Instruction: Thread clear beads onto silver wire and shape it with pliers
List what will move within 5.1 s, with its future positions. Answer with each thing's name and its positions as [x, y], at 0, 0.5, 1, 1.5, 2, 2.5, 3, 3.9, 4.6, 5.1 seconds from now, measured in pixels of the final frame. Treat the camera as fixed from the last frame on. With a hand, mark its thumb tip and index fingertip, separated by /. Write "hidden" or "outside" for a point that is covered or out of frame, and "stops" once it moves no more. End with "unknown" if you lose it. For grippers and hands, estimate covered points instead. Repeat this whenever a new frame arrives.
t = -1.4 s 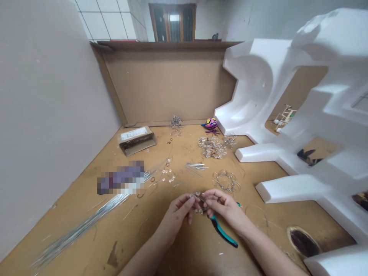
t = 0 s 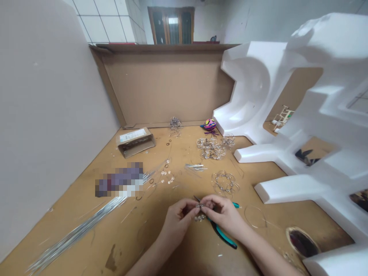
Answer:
wire loop strung with clear beads: [200, 212] [200, 212] [201, 205] [204, 215] [204, 211] [204, 217] [207, 218] [203, 205] [201, 214] [195, 214]
left hand: [199, 209]/[200, 208] [196, 203]/[197, 208] [194, 200]/[199, 201] [199, 206]/[204, 212] [197, 203]/[199, 213] [198, 205]/[199, 211] [197, 205]/[199, 210] [190, 197]/[193, 200] [196, 202]/[197, 202] [188, 195]/[192, 199]
right hand: [202, 208]/[200, 207] [202, 207]/[199, 198] [208, 195]/[204, 196] [203, 201]/[205, 206] [206, 199]/[208, 204] [207, 202]/[206, 206] [208, 200]/[205, 206] [208, 197]/[202, 198] [204, 207]/[198, 207] [198, 214]/[195, 210]

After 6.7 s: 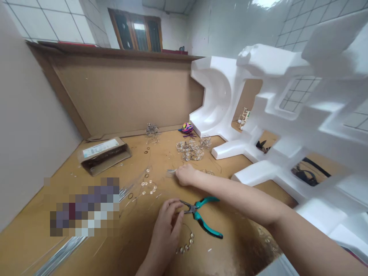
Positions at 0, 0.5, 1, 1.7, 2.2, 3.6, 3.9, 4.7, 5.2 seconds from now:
teal-handled needle-nose pliers: [199, 211] [199, 211] [199, 211] [199, 211] [199, 211] [201, 212] [202, 210] [217, 178] [210, 195]
short piece of silver wire: hidden hidden hidden hidden [193, 193] hidden hidden hidden [183, 203]
left hand: [183, 212]/[185, 207] [183, 213]/[187, 211] [183, 209]/[184, 204] [201, 205]/[197, 209] [192, 194]/[190, 197] [184, 206]/[183, 210] [179, 205]/[178, 209] [177, 204]/[175, 208] [179, 202]/[177, 205]
right hand: [177, 181]/[177, 176] [185, 175]/[186, 173] [211, 181]/[207, 182] [205, 202]/[204, 204] [196, 194]/[194, 194] [212, 230]/[200, 205] [212, 217]/[206, 204] [223, 182]/[222, 177] [216, 195]/[216, 192]

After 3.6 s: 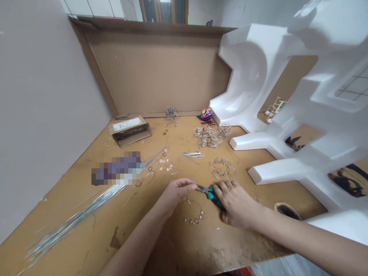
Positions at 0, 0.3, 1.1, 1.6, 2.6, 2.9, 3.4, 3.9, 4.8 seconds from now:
teal-handled needle-nose pliers: [212, 195] [214, 194] [234, 166] [225, 181] [231, 189] [230, 189] [236, 191] [238, 180] [223, 195]
short piece of silver wire: hidden hidden hidden [198, 182] [203, 199] [202, 201] [208, 198] [204, 189] [203, 189]
left hand: [198, 185]/[196, 189] [194, 183]/[192, 186] [191, 182]/[190, 185] [194, 180]/[192, 183] [200, 196]/[195, 198] [200, 197]/[196, 198] [207, 195]/[202, 199] [202, 193]/[197, 199] [200, 191]/[196, 196]
right hand: [221, 213]/[213, 188] [223, 201]/[218, 189] [241, 171]/[240, 166] [232, 182]/[232, 179] [239, 181]/[229, 176] [237, 181]/[228, 178] [254, 193]/[251, 194] [251, 183]/[243, 178] [231, 187]/[223, 184]

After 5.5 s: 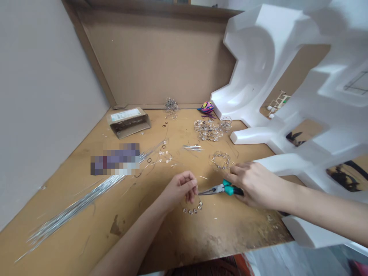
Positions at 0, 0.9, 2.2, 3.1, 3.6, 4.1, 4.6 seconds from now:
teal-handled needle-nose pliers: [225, 187] [221, 184] [237, 177] stops
wire loop strung with clear beads: [193, 203] [193, 203] [200, 201] [200, 192] [193, 177] [198, 185] [198, 185]
short piece of silver wire: [202, 177] hidden hidden hidden [183, 162] hidden hidden
left hand: [200, 183]/[196, 189] [198, 179]/[195, 184] [192, 190]/[193, 194] [198, 179]/[198, 177] [182, 165]/[181, 166] [189, 172]/[187, 175] [193, 177]/[192, 180]
right hand: [236, 188]/[231, 184] [219, 186]/[217, 177] [203, 176]/[200, 178] [199, 178]/[197, 180] stops

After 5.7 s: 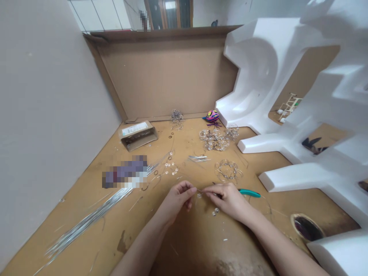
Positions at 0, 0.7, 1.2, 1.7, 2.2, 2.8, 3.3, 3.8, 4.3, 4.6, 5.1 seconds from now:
teal-handled needle-nose pliers: [242, 194] [242, 194] [242, 194] [242, 194] [229, 200] [231, 198] [236, 206] [235, 205] [235, 205] [235, 208] [243, 199]
wire loop strung with clear beads: [208, 203] [208, 202] [209, 204] [201, 203] [198, 199] [204, 207] [201, 208] [202, 209] [203, 209] [203, 207] [211, 198]
left hand: [198, 188]/[193, 193] [198, 188]/[195, 194] [200, 193]/[198, 196] [197, 185]/[200, 191] [196, 187]/[200, 194] [196, 191]/[198, 199] [200, 195]/[202, 204] [200, 195]/[203, 204] [200, 195]/[203, 204] [200, 195]/[202, 204] [199, 192]/[203, 194]
right hand: [208, 193]/[200, 193] [210, 192]/[202, 193] [210, 193]/[203, 193] [209, 195]/[201, 197] [227, 205]/[223, 188] [245, 204]/[237, 193] [264, 213]/[250, 212] [262, 211]/[253, 211] [261, 212]/[254, 212] [260, 216]/[259, 215] [267, 212]/[259, 211]

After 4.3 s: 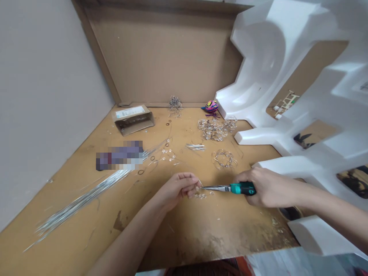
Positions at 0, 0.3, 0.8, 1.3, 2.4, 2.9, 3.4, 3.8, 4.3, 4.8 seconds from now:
teal-handled needle-nose pliers: [233, 188] [233, 190] [241, 182] [240, 183] [236, 180] [238, 181] [237, 185] [238, 188] stops
wire loop strung with clear beads: [201, 191] [202, 190] [209, 182] [207, 181] [206, 184] [208, 184] [207, 189] [209, 188] [211, 190] [210, 185]
left hand: [199, 179]/[201, 187] [199, 178]/[200, 187] [198, 176]/[202, 178] [199, 175]/[202, 177] [202, 177]/[210, 179] [199, 178]/[209, 182] [203, 181]/[213, 183] stops
right hand: [254, 195]/[247, 195] [252, 198]/[252, 198] [259, 195]/[252, 195] [254, 196]/[244, 194] [250, 190]/[242, 185] [251, 192]/[240, 184] [253, 197]/[238, 186] [254, 200]/[242, 192] [256, 201]/[246, 198] [256, 202]/[250, 202]

